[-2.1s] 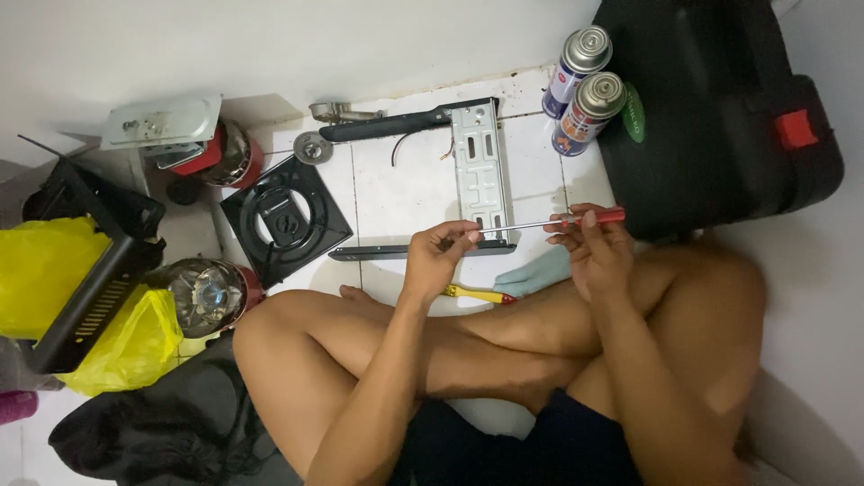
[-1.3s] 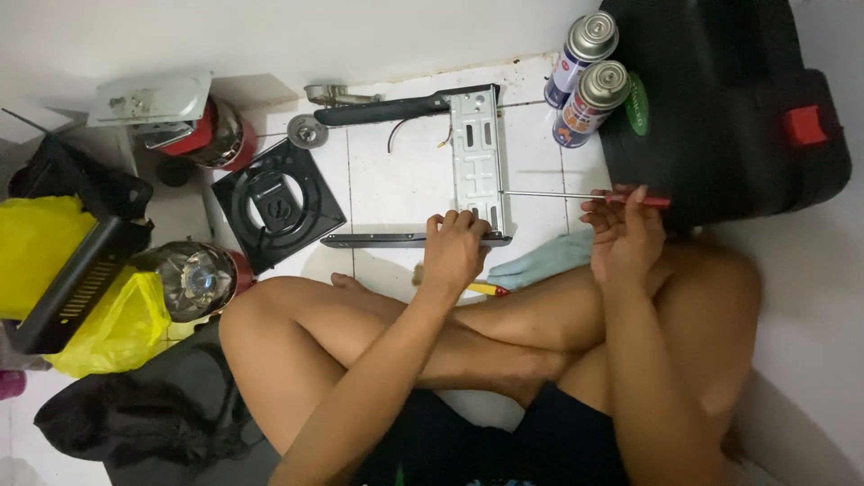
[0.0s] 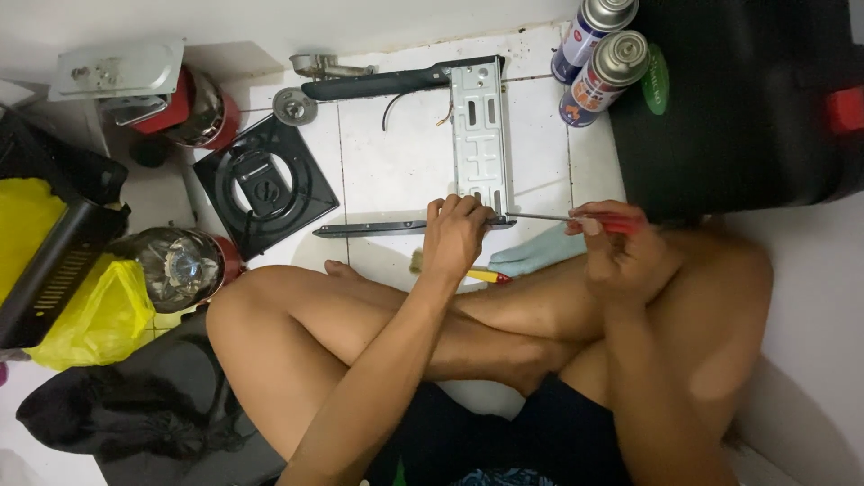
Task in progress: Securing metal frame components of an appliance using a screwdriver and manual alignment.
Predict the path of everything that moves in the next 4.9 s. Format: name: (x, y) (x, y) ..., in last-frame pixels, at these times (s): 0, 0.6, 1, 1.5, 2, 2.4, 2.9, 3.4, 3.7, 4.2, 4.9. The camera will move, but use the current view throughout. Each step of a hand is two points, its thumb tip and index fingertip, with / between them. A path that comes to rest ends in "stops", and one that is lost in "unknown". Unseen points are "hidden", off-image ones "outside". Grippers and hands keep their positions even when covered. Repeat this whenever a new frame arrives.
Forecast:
red-handled screwdriver: (572, 220) (565, 221) (563, 222) (565, 221) (564, 221) (562, 223) (557, 224) (520, 212) (505, 220) (505, 220) (514, 219)
right hand: (580, 216)/(580, 212) (572, 216)/(575, 213) (573, 218)/(573, 213) (572, 218)/(573, 214) (570, 221)/(571, 215) (569, 221)/(572, 215) (558, 223)/(565, 214) (506, 207)/(532, 205) (514, 203)/(516, 187) (534, 194)/(538, 213) (543, 216)/(539, 190)

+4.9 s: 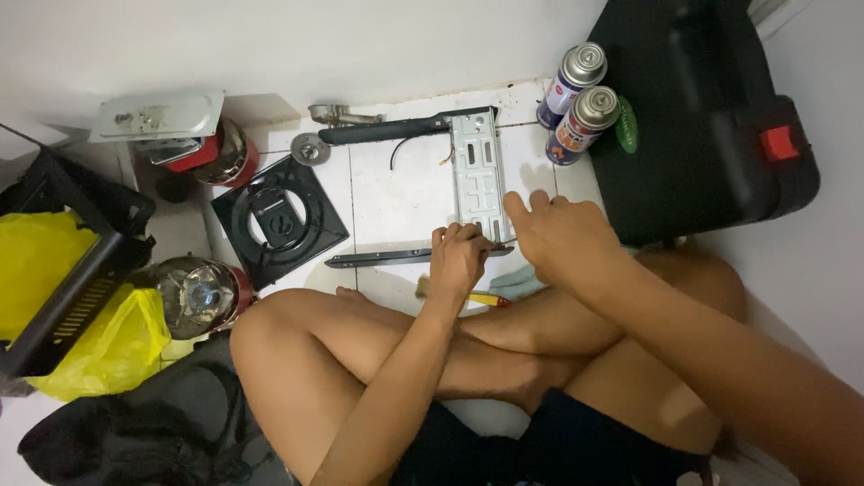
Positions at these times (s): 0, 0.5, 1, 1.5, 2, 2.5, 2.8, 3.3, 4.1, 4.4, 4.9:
right hand: (532, 238)/(528, 216) (531, 238)/(523, 216) (536, 231)/(522, 227) (529, 223)/(533, 228) (514, 222)/(524, 229) (523, 226)/(528, 223) (530, 225)/(522, 224) (528, 220)/(535, 214) (532, 235)/(541, 246) (542, 241)/(527, 224) (521, 219)/(534, 237)

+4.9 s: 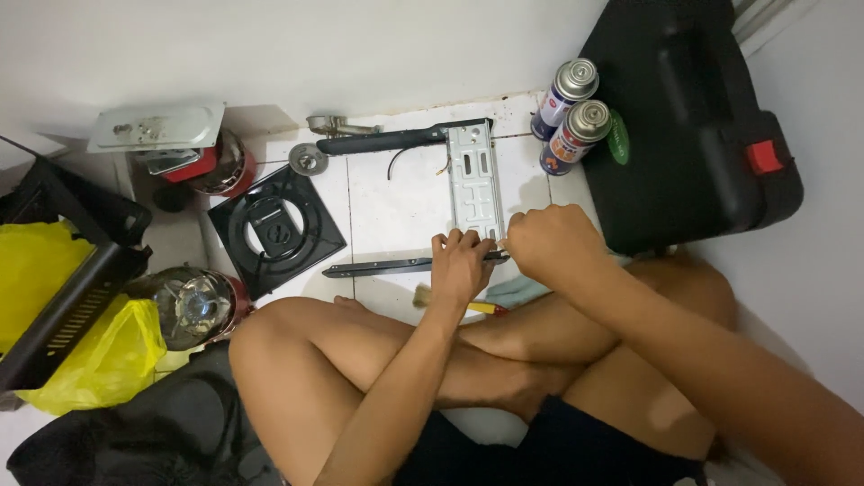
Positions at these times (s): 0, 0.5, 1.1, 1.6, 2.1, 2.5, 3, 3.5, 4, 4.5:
right hand: (518, 228)/(531, 244) (523, 231)/(523, 238) (514, 235)/(512, 235) (507, 233)/(535, 248) (523, 242)/(527, 239) (522, 237)/(522, 227) (519, 232)/(521, 235) (527, 241)/(523, 229) (513, 226)/(520, 236) (513, 237)/(516, 228)

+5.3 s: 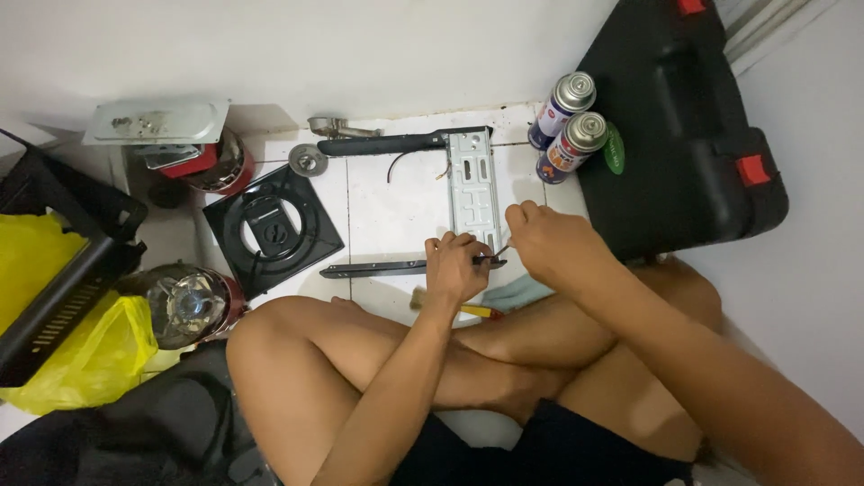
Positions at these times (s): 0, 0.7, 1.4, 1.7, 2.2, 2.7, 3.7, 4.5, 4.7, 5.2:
red-handled screwdriver: (504, 250) (494, 257) (560, 255) (577, 248) (587, 252) (578, 253) (575, 252) (578, 255) (578, 251) (565, 258)
black metal side rail: (413, 267) (412, 268) (433, 257) (456, 260) (467, 275) stops
left hand: (486, 263)/(487, 257) (487, 263)/(488, 258) (498, 253)/(492, 252) (500, 258)/(495, 254) (438, 228)/(437, 219) (292, 214)/(291, 217) (293, 219)/(299, 221) (305, 214)/(310, 221) (364, 212)/(367, 208) (488, 273)/(491, 273)
right hand: (521, 232)/(523, 228) (514, 251)/(513, 235) (590, 260)/(593, 254) (614, 248)/(611, 248) (640, 238)/(625, 247) (631, 235)/(617, 246) (622, 235)/(613, 246) (626, 238)/(616, 250) (632, 240)/(618, 249) (632, 251)/(605, 254)

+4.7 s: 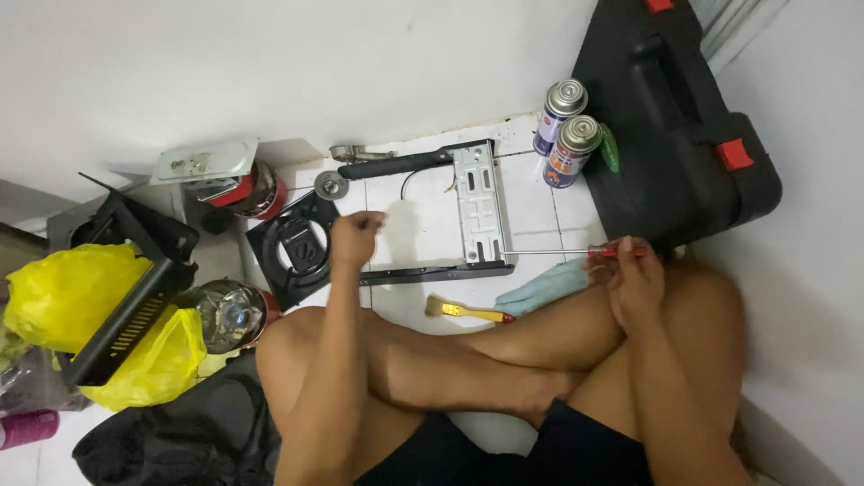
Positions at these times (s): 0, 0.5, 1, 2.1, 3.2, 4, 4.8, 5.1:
red-handled screwdriver: (576, 251) (564, 259) (561, 259) (557, 264) (541, 261) stops
black metal side rail: (428, 274) (428, 274) (428, 274) (428, 274) (428, 274) (428, 274) (406, 271) (405, 263)
left hand: (378, 224)/(381, 221) (484, 273)/(487, 274) (475, 252)/(484, 277) (477, 266)/(477, 280) (460, 248)/(468, 249) (464, 253)/(474, 253) (464, 277)/(464, 270) (464, 278)/(464, 269)
right hand: (629, 238)/(616, 247) (629, 249)/(604, 253) (626, 246)/(602, 251) (600, 256)/(594, 253) (577, 271)/(576, 257) (580, 269)/(582, 254) stops

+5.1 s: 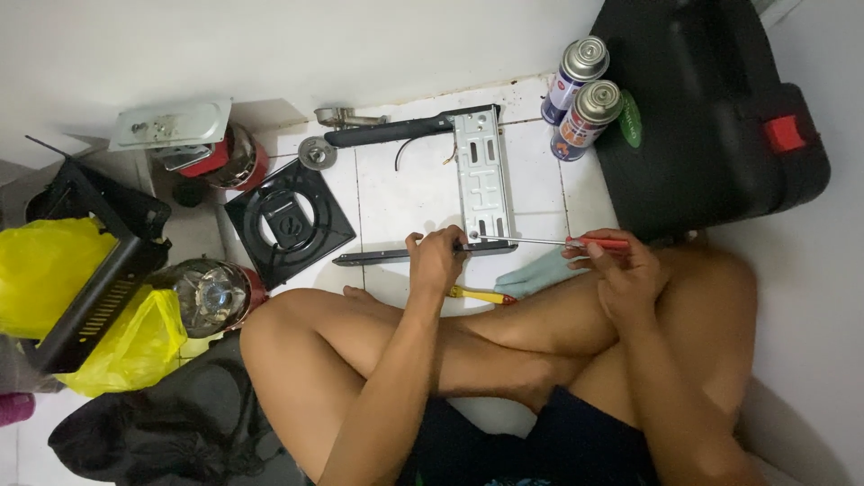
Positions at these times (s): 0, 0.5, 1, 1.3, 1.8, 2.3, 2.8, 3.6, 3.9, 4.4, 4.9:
red-handled screwdriver: (556, 242) (540, 248) (519, 241) (515, 240) (514, 241) (503, 243) (465, 248) hidden hidden hidden (469, 252)
right hand: (594, 247)/(593, 235) (560, 247)/(566, 237) (523, 238)/(532, 232) (515, 237)/(523, 231) (512, 239)/(520, 234) (495, 248)/(505, 238) (471, 243)/(498, 238) (498, 236)/(494, 225) (501, 239)/(497, 229) (503, 230)/(500, 227) (494, 228)/(504, 209)

